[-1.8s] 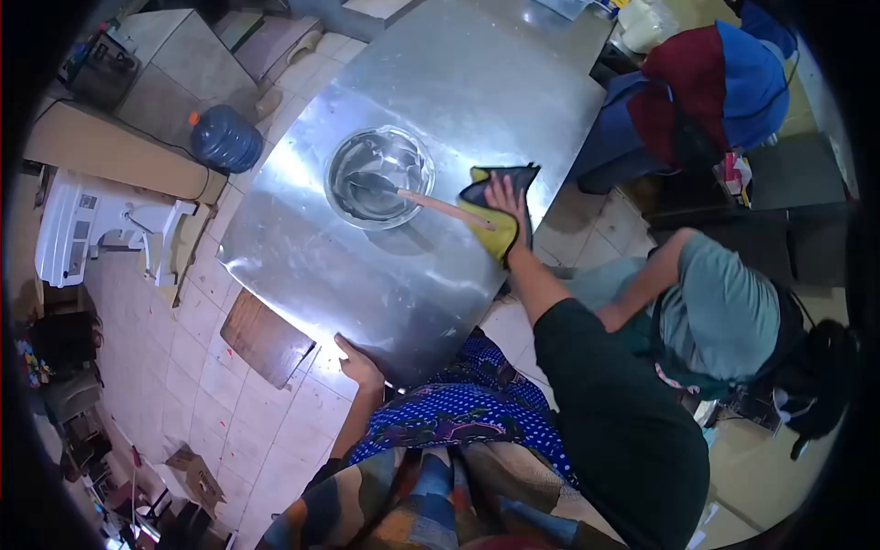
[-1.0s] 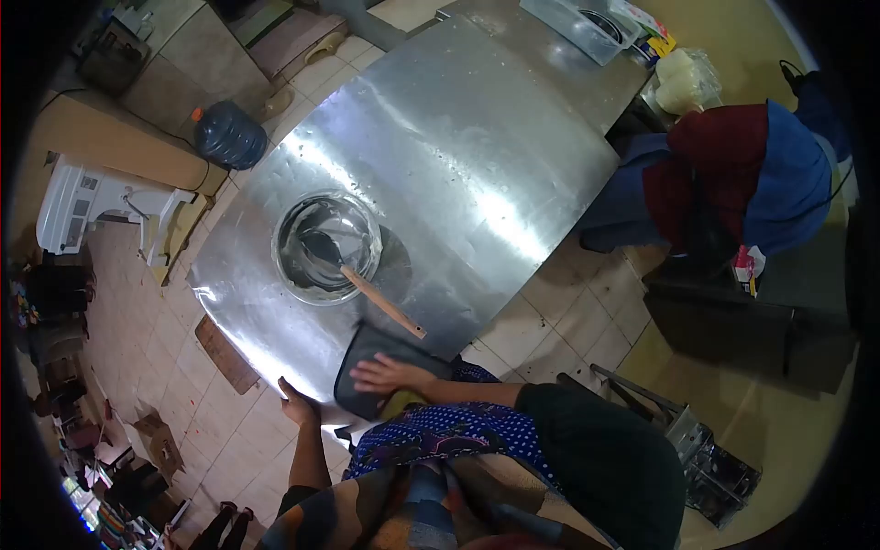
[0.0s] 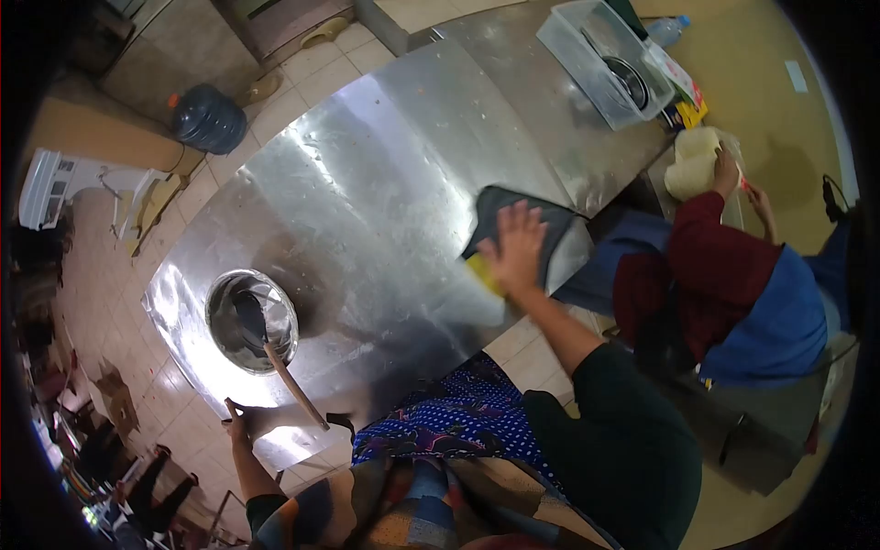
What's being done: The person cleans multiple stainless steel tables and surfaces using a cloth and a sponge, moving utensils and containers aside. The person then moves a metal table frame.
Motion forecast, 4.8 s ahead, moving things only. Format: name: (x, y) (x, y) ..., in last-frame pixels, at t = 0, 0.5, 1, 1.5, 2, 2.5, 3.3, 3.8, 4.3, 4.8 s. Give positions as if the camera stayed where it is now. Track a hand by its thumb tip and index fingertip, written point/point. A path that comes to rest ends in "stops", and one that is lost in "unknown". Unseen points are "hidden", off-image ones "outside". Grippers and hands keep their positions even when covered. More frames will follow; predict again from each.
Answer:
yellow and gray cloth: (516, 239) (366, 188) (463, 80) (473, 200) (477, 103) (428, 196) (464, 102) (496, 154) (368, 365) (541, 177)
right hand: (482, 244)/(506, 207) (356, 207)/(339, 172) (464, 71)/(485, 50) (435, 210)/(451, 171) (444, 93)/(452, 70) (418, 208)/(405, 189) (441, 100)/(448, 77) (479, 156)/(478, 127) (371, 395)/(341, 381) (524, 167)/(537, 144)

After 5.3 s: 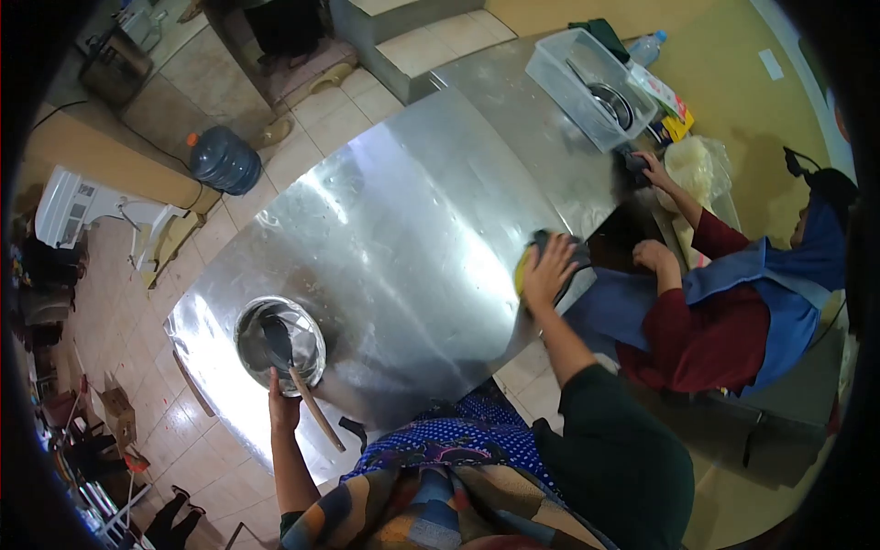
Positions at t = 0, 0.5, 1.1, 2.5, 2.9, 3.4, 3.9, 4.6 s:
yellow and gray cloth: (549, 267) (450, 119) (468, 250) (274, 355) (242, 274) (179, 340) (178, 332) (203, 337)
steel bowl with wooden-handled spatula: (280, 345) (313, 283) (509, 81) (506, 99) stops
left hand: (267, 372)/(285, 361) (285, 301)/(304, 304) (498, 86)/(492, 95) (246, 460)/(262, 461) stops
right hand: (533, 249)/(556, 235) (421, 121)/(428, 94) (444, 258)/(431, 239) (272, 378)/(243, 365) (231, 294)/(221, 263) (175, 354)/(163, 349) (169, 354)/(159, 344) (194, 351)/(180, 340)

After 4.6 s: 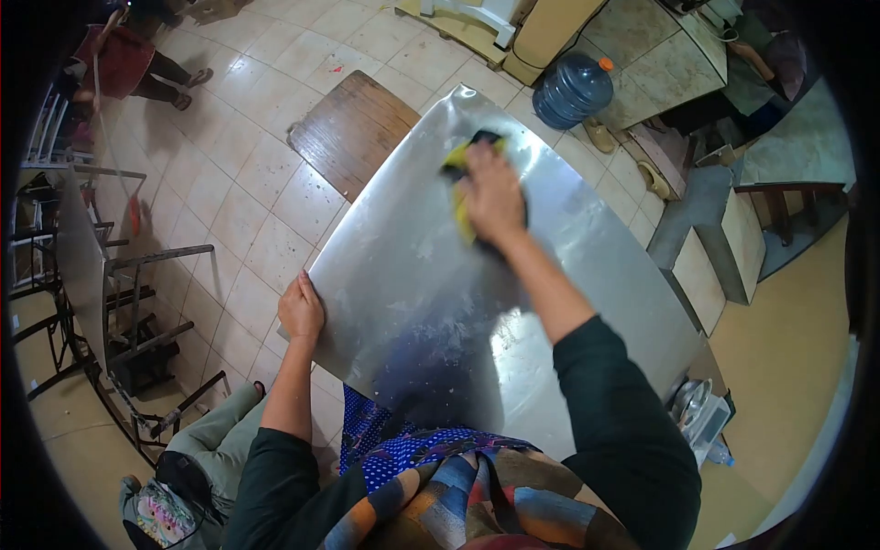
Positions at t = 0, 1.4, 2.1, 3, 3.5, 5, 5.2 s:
yellow and gray cloth: (481, 187) (467, 114) (554, 292) (585, 368) (535, 396) (582, 315) (645, 320)
right hand: (467, 181)/(473, 151) (445, 85)/(462, 68) (545, 290)/(566, 267) (588, 357)/(598, 355) (575, 379)/(596, 361) (576, 312)/(586, 293) (648, 311)/(664, 303)

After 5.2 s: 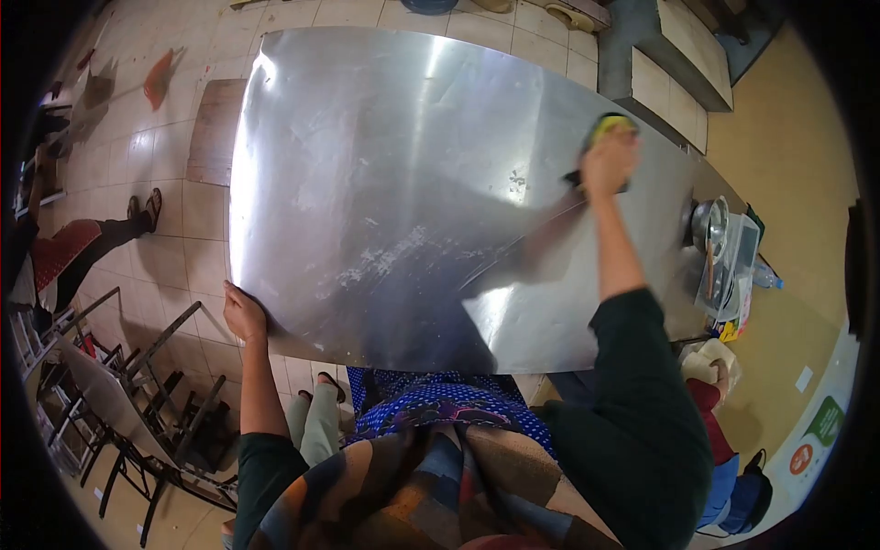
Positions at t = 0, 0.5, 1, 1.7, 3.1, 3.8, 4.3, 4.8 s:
yellow and gray cloth: (606, 151) (546, 109) (399, 171) (391, 104) (257, 283) (223, 210) (210, 182) (226, 357)
left hand: (227, 281)/(232, 285) (225, 280)/(235, 285) (222, 285)/(235, 286) (223, 286)/(237, 287) (222, 289)/(239, 299) (218, 289)/(235, 297) (216, 290)/(232, 297) (205, 368)/(203, 354)
right hand: (603, 139)/(619, 123) (525, 100)/(537, 75) (394, 168)/(383, 144) (365, 102)/(379, 66) (261, 281)/(239, 260) (206, 206)/(197, 194) (196, 171)/(187, 160) (231, 352)/(211, 337)

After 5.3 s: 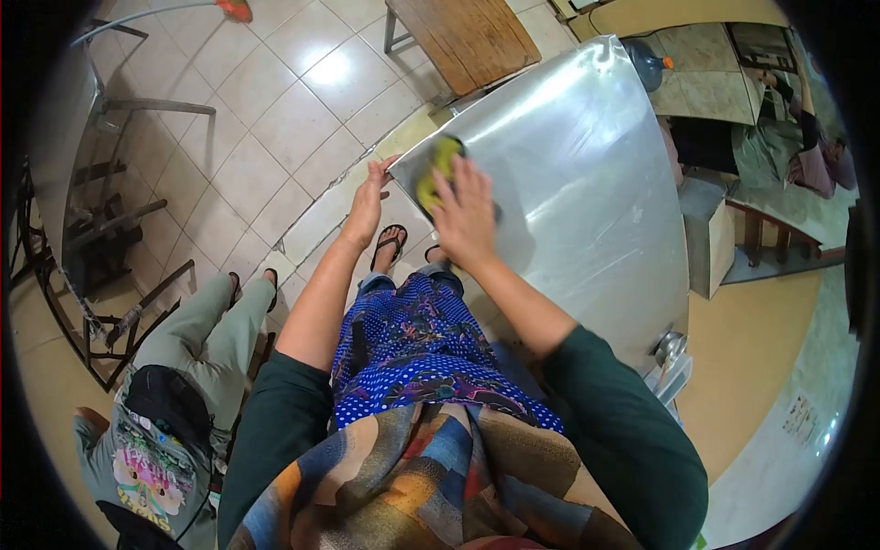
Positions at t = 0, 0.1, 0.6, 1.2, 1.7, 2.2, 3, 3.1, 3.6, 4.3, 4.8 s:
yellow and gray cloth: (451, 183) (408, 144) (468, 212) (576, 341) (609, 255) (645, 241) (632, 213) (628, 213) (652, 212) (571, 262) (680, 281)
left hand: (371, 161)/(397, 158) (356, 160)/(393, 160) (376, 150)/(401, 157) (410, 131)/(401, 124) (422, 133)/(397, 149) (422, 134)/(404, 146) (407, 137)/(392, 152) (406, 135)/(391, 151) (411, 135)/(397, 154) (403, 134)/(379, 148) (401, 135)/(383, 151)
right hand: (435, 206)/(441, 172) (396, 158)/(399, 124) (448, 233)/(449, 220) (567, 345)/(581, 335) (605, 246)/(615, 239) (642, 228)/(651, 225) (618, 210)/(626, 191) (617, 214)/(626, 193) (639, 192)/(652, 178) (546, 265)/(557, 233) (688, 265)/(694, 272)

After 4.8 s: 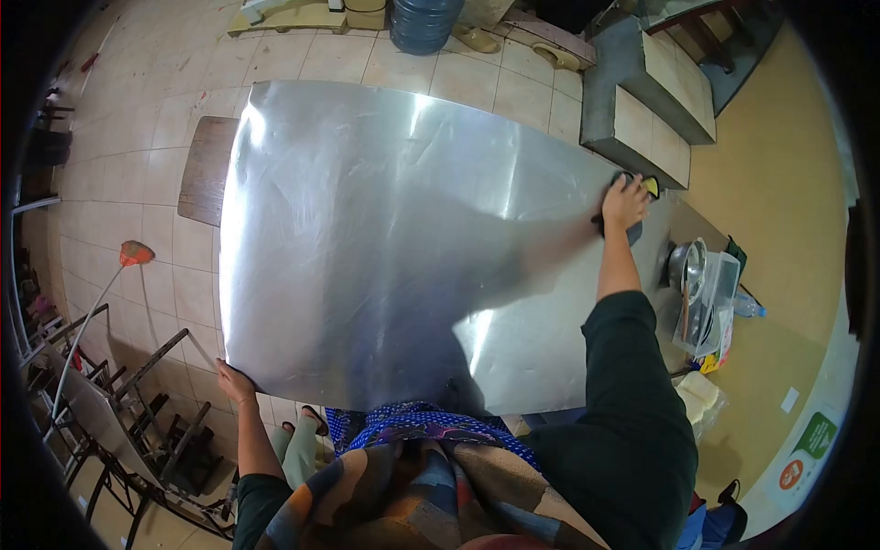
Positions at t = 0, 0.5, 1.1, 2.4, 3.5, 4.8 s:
yellow and gray cloth: (627, 203) (395, 124) (594, 178) (234, 125) (570, 187) (318, 334)
right hand: (622, 176)/(639, 174) (356, 106)/(367, 77) (592, 148)/(612, 151) (213, 133)/(208, 114) (576, 179)/(599, 175) (302, 358)/(304, 328)

